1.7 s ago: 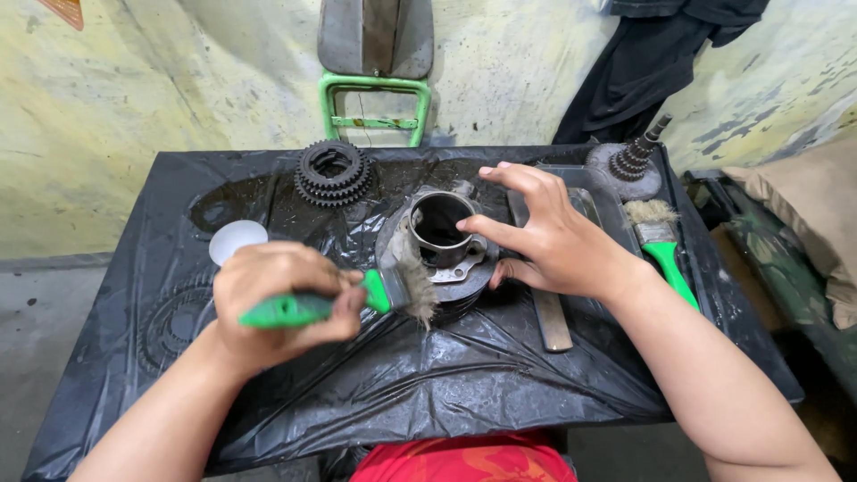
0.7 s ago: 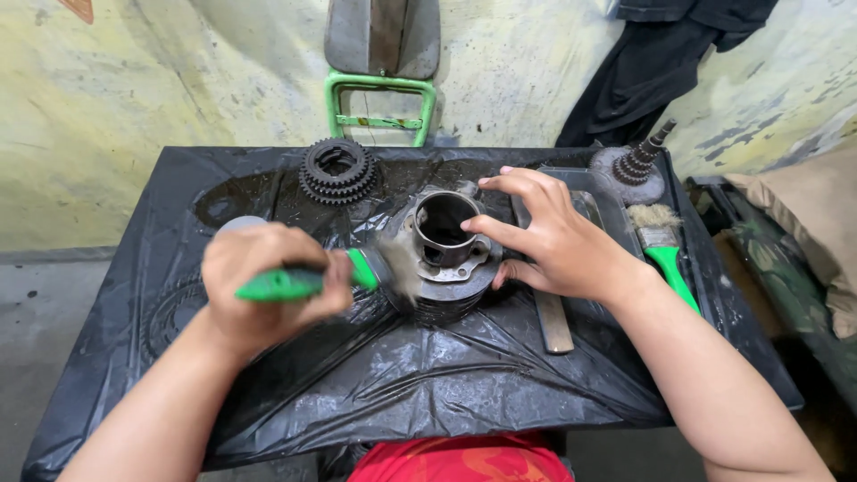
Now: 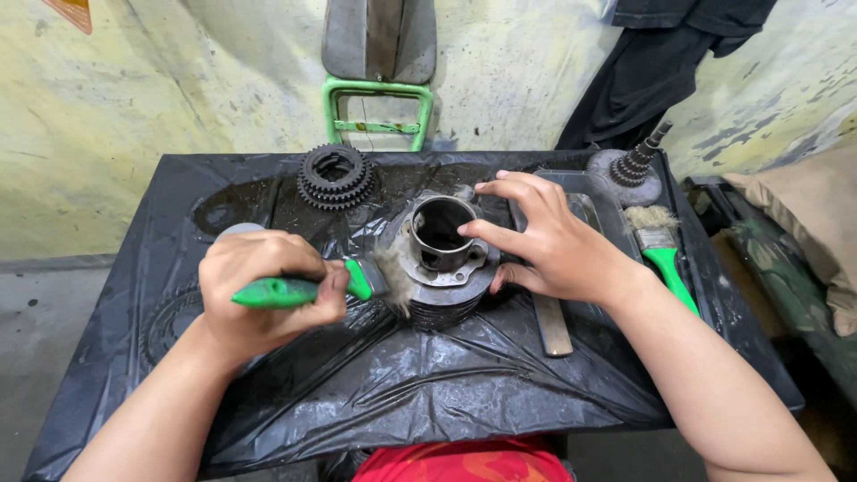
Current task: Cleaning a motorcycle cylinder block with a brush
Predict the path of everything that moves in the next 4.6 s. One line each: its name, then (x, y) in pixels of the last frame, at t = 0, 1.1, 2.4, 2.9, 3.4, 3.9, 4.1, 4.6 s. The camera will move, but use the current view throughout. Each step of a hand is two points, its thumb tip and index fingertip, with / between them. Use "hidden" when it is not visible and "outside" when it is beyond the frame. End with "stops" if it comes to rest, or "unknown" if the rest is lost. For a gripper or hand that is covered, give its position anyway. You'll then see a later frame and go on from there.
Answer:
green-handled paintbrush: (332, 283) (353, 276) (333, 264) (345, 260) (368, 261) (355, 250) (305, 219) (311, 232)
left hand: (349, 267)/(320, 277) (363, 271)/(349, 262) (340, 251)/(323, 244) (351, 252)/(323, 215) (366, 249)/(330, 213) (353, 238)/(313, 207) (308, 202)/(256, 175) (312, 215)/(283, 194)

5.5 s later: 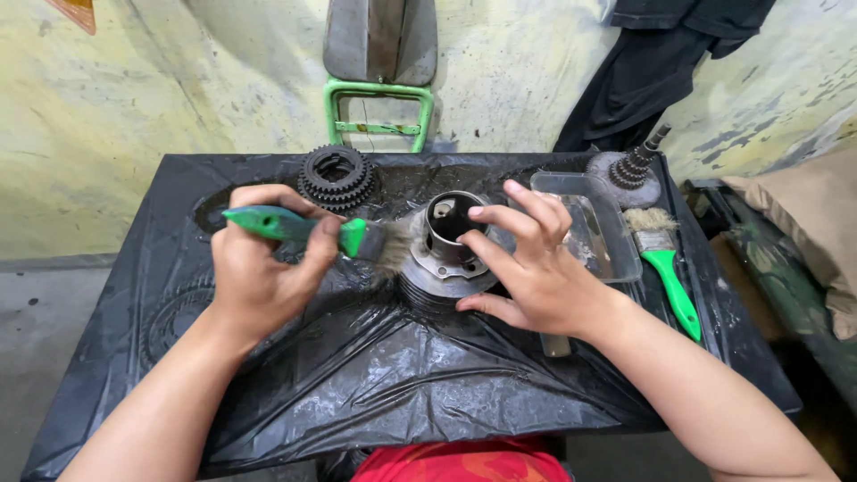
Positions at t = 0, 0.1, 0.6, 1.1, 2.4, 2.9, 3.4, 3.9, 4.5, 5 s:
green-handled paintbrush: (324, 233) (334, 238) (360, 258) (322, 230) (361, 235) (343, 226) (326, 217) (340, 256) (386, 267) (358, 267)
left hand: (329, 224)/(304, 206) (334, 225)/(303, 207) (371, 261)/(343, 233) (326, 215)/(295, 197) (363, 229)/(336, 205) (345, 213)/(313, 203) (333, 207)/(295, 212) (348, 244)/(318, 245) (387, 272)/(365, 255) (366, 257)/(337, 255)
right hand: (455, 311)/(468, 242) (467, 315)/(468, 239) (490, 296)/(480, 233) (463, 307)/(453, 235) (487, 326)/(469, 218) (494, 327)/(468, 222) (492, 322)/(473, 201) (493, 322)/(473, 213) stops

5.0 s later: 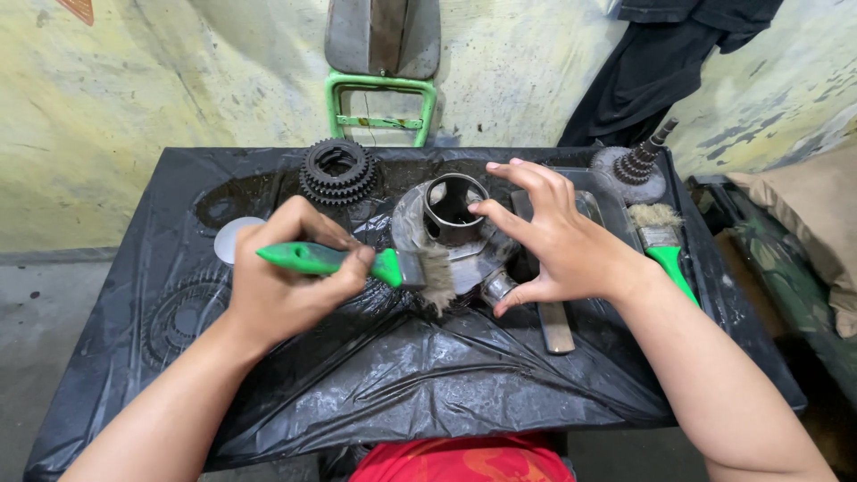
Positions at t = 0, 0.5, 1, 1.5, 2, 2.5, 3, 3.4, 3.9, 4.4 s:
green-handled paintbrush: (360, 264) (331, 249) (345, 281) (372, 306) (347, 285) (379, 317) (395, 339) (392, 344) (349, 297) (391, 328)
left hand: (369, 254)/(339, 251) (338, 241)/(310, 238) (359, 286)/(334, 277) (388, 316)/(364, 304) (371, 290)/(344, 278) (397, 310)/(352, 322) (421, 354)/(361, 354) (419, 366)/(356, 365) (373, 302)/(353, 306) (394, 355)/(386, 343)

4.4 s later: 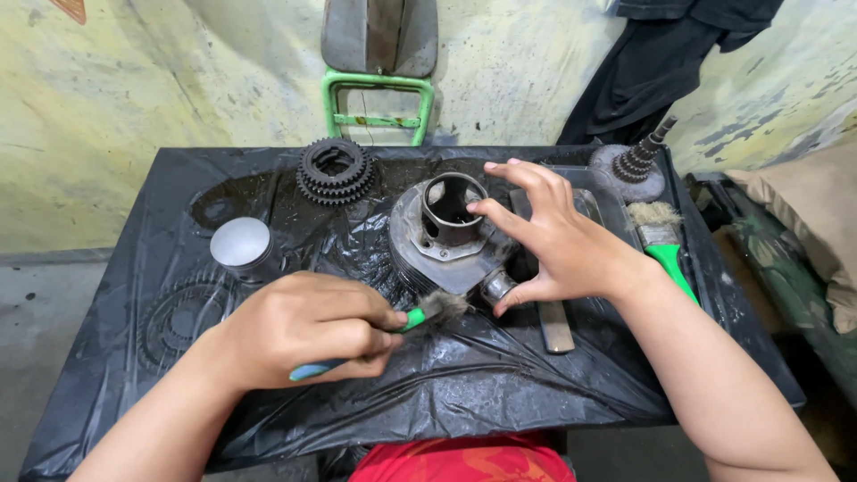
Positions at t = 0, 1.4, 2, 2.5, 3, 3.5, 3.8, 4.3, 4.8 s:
green-handled paintbrush: (388, 331) (331, 258) (337, 227) (341, 258) (350, 265) (362, 268) (373, 295) (364, 285) (338, 269)
left hand: (392, 358)/(383, 346) (350, 246)/(323, 244) (359, 246)/(320, 219) (367, 255)/(335, 251) (369, 265)/(343, 254) (375, 275)/(355, 259) (394, 298)/(364, 294) (381, 280)/(346, 286) (355, 252)/(325, 269)
right hand: (496, 319)/(474, 209) (496, 319)/(476, 208) (494, 320)/(474, 209) (492, 323)/(476, 211) (502, 317)/(471, 215) (492, 287)/(486, 217) (441, 319)/(462, 225) (500, 292)/(494, 214) (487, 309)/(472, 226)

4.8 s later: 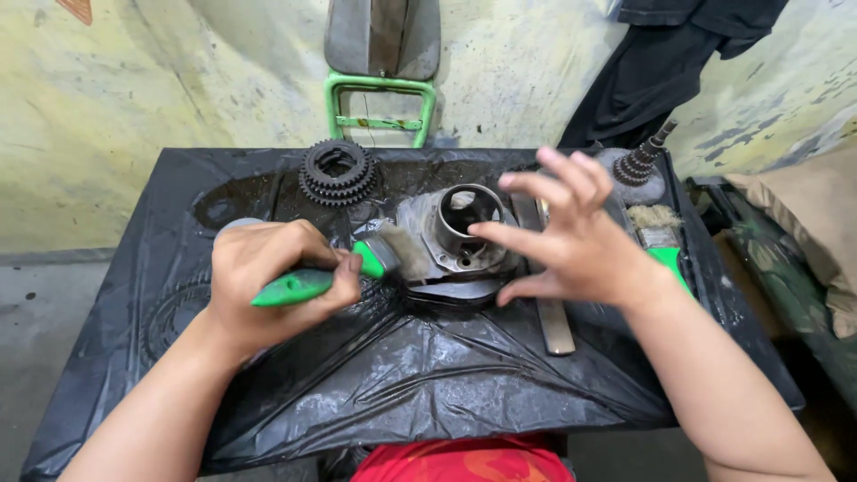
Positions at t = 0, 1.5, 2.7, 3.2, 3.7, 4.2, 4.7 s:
green-handled paintbrush: (343, 269) (352, 266) (346, 265) (357, 274) (365, 297) (330, 265) (343, 262)
left hand: (360, 253)/(331, 269) (369, 254)/(343, 270) (360, 252)/(331, 258) (368, 269)/(348, 263) (389, 299)/(360, 291) (341, 248)/(322, 256) (355, 251)/(339, 256)
right hand: (489, 310)/(475, 228) (470, 314)/(485, 238) (491, 304)/(484, 231) (479, 311)/(474, 235) stops

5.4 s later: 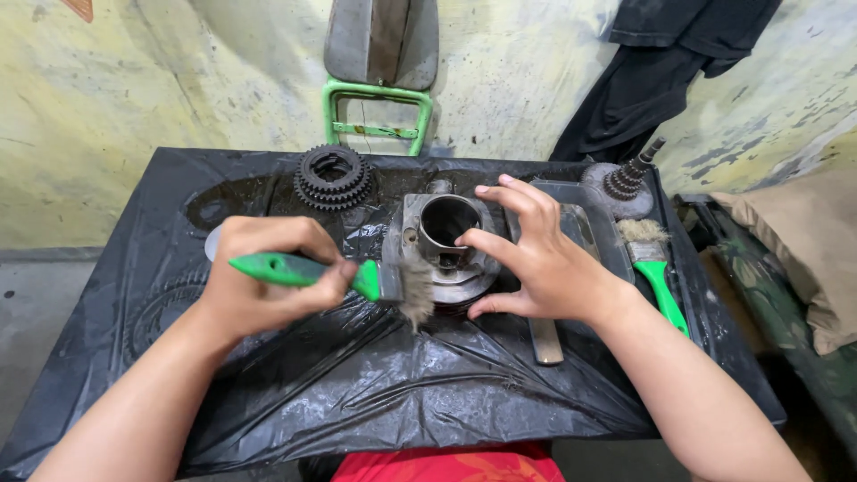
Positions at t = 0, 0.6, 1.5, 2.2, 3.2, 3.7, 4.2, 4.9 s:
green-handled paintbrush: (339, 276) (374, 292) (361, 287) (365, 284) (348, 270) (318, 257) (355, 305) (338, 256)
left hand: (356, 267)/(331, 272) (392, 296)/(373, 282) (374, 287)/(359, 285) (380, 290)/(366, 276) (357, 259)/(340, 265) (332, 251)/(312, 254) (371, 301)/(352, 303) (356, 261)/(337, 240)
right hand: (469, 317)/(467, 241) (469, 316)/(466, 241) (470, 316)/(466, 241) (488, 296)/(464, 239) (486, 297)/(468, 238) (486, 299)/(467, 239) (486, 297)/(468, 239) (485, 310)/(477, 196)

